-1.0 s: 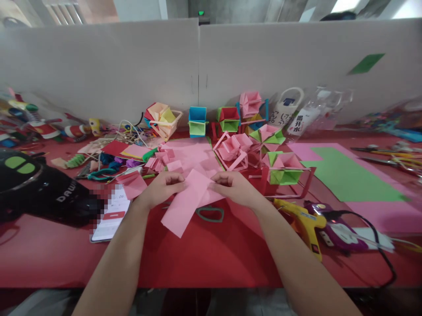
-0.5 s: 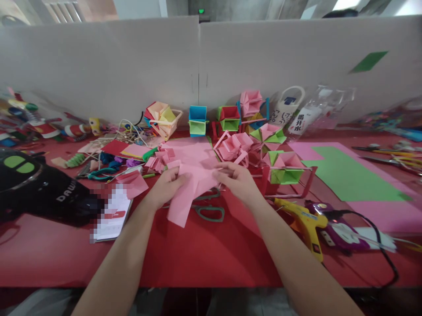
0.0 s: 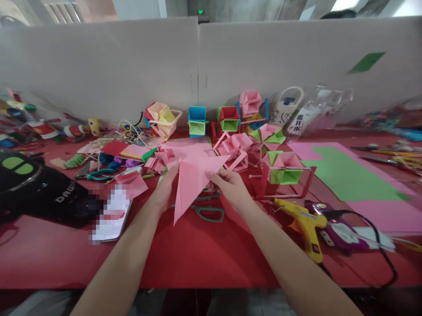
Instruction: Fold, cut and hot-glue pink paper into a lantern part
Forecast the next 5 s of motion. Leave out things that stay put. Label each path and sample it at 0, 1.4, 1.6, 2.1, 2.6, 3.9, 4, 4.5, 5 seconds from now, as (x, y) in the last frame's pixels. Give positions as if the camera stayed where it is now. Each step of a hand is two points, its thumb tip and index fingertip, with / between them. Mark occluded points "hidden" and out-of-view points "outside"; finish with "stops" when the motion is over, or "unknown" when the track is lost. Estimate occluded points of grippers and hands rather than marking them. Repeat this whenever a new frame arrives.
pink paper sheet: (194, 178) (200, 189) (199, 182) (205, 173) (199, 174) (201, 170) (201, 172) (204, 183) (204, 183)
left hand: (176, 160)/(190, 162) (191, 192)/(194, 187) (187, 183)/(188, 179) (186, 177)/(186, 168) (182, 166)/(179, 162) (195, 174)/(192, 175) (196, 176)/(193, 176) (192, 173)/(192, 176) (191, 171)/(192, 176)
right hand: (207, 172)/(210, 184) (203, 194)/(202, 191) (203, 192)/(204, 192) (204, 189)/(208, 192) (202, 181)/(202, 182) (204, 190)/(196, 180) (208, 179)/(202, 176) (202, 178)/(202, 180) (202, 179)/(202, 181)

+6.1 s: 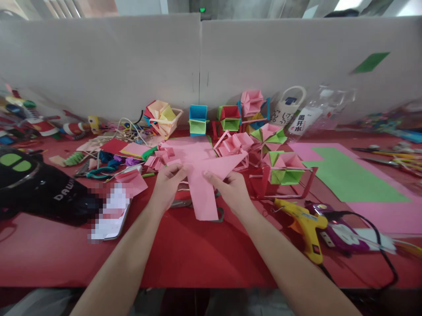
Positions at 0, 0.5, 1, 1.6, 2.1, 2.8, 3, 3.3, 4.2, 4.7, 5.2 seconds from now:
pink paper sheet: (206, 180) (215, 171) (221, 166) (228, 162) (207, 176) (203, 181) (209, 176) (212, 172) (212, 162) (199, 181) (202, 213)
left hand: (193, 169)/(190, 176) (208, 180)/(204, 186) (211, 184)/(204, 191) (211, 186)/(206, 196) (196, 172)/(191, 185) (184, 164)/(186, 172) (204, 181)/(195, 163) (219, 200)/(210, 167) (178, 159)/(192, 159) (189, 167)/(190, 172) (204, 192)/(202, 199)
right hand: (207, 174)/(211, 183) (217, 168)/(217, 174) (226, 161)/(224, 165) (233, 158)/(231, 160) (209, 173)/(211, 178) (203, 177)/(206, 184) (208, 173)/(212, 181) (207, 174)/(214, 188) (210, 177)/(208, 175) (234, 156)/(226, 160) (206, 188)/(206, 190)

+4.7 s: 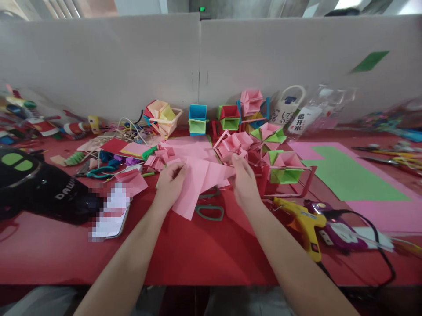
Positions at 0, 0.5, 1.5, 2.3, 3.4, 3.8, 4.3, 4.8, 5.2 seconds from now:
pink paper sheet: (198, 180) (201, 211) (216, 211) (198, 201) (197, 205) (201, 202) (210, 183) (202, 171) (193, 176)
left hand: (188, 167)/(189, 171) (203, 191)/(201, 198) (197, 185)/(197, 191) (182, 173)/(181, 178) (195, 184)/(197, 186) (189, 188)/(188, 190) (175, 185)/(172, 188) (190, 183)/(192, 166) (184, 172)/(187, 155)
right hand: (233, 155)/(225, 159) (205, 187)/(205, 190) (214, 189)/(211, 191) (213, 189)/(216, 194) (204, 187)/(204, 192) (208, 183)/(207, 188) (224, 169)/(223, 173) (220, 165)/(221, 165) (210, 173)/(212, 170)

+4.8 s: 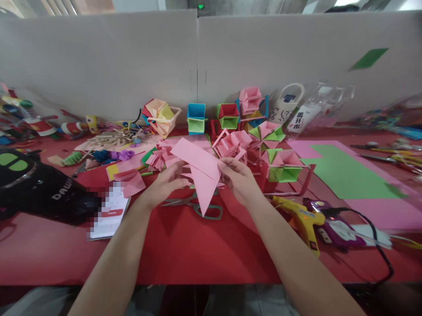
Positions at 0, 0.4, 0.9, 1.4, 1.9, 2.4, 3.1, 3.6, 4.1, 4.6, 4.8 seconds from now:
pink paper sheet: (201, 170) (191, 175) (188, 176) (159, 162) (167, 164) (184, 211) (193, 210) stops
green-handled scissors: (196, 205) (196, 205) (196, 205) (194, 204) (209, 168) stops
left hand: (189, 182)/(191, 165) (182, 172)/(185, 154) (182, 176)/(188, 157) (160, 158)/(160, 149) (166, 162)/(166, 150) (188, 198)/(199, 183) (183, 202)/(193, 185) (185, 194)/(194, 184) (189, 191)/(198, 185) stops
right hand: (219, 164)/(220, 164) (208, 172)/(211, 169) (202, 176)/(204, 184) (209, 213)/(203, 200) (211, 179)/(210, 178) (195, 192)/(199, 171) (205, 192)/(201, 179) (208, 186)/(205, 181) (209, 185)/(205, 181) (207, 188)/(203, 184) (207, 189)/(203, 186)

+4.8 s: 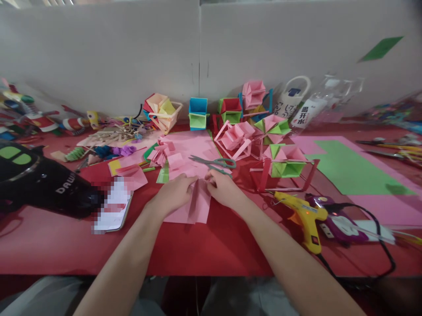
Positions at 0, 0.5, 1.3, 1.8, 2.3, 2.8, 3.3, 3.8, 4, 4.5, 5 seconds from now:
pink paper sheet: (193, 205) (192, 205) (193, 191) (192, 190) (191, 185) (194, 182) (193, 178) (195, 174) (194, 173) (196, 166) (196, 164)
left hand: (191, 187)/(199, 181) (191, 187)/(199, 180) (192, 170)/(187, 180) (190, 170)/(187, 178) (190, 168)/(187, 174) (189, 171)/(172, 177) (190, 171)/(182, 177) (190, 172)/(178, 181) (189, 171)/(177, 179) (190, 174)/(183, 179) (189, 171)/(182, 175)
right hand: (209, 184)/(205, 181) (210, 187)/(204, 184) (210, 170)/(209, 170) (210, 169)/(219, 181) (206, 173)/(218, 183) (214, 168)/(224, 179) (212, 169)/(222, 179) (216, 166)/(223, 178) (209, 170)/(214, 178) (216, 165)/(217, 176) (216, 167)/(216, 175)

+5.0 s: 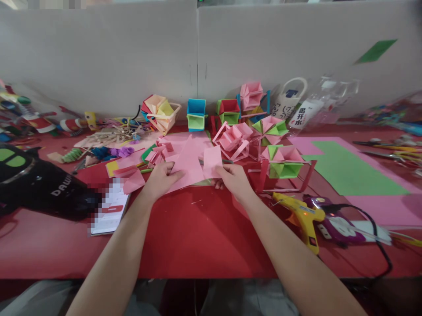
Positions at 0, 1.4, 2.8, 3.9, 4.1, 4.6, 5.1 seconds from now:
pink paper sheet: (194, 165) (181, 168) stops
green-handled scissors: (226, 162) hidden (212, 171) stops
left hand: (187, 172)/(180, 177) (181, 162)/(175, 162) (174, 159)/(167, 162) (176, 162)/(171, 165) stops

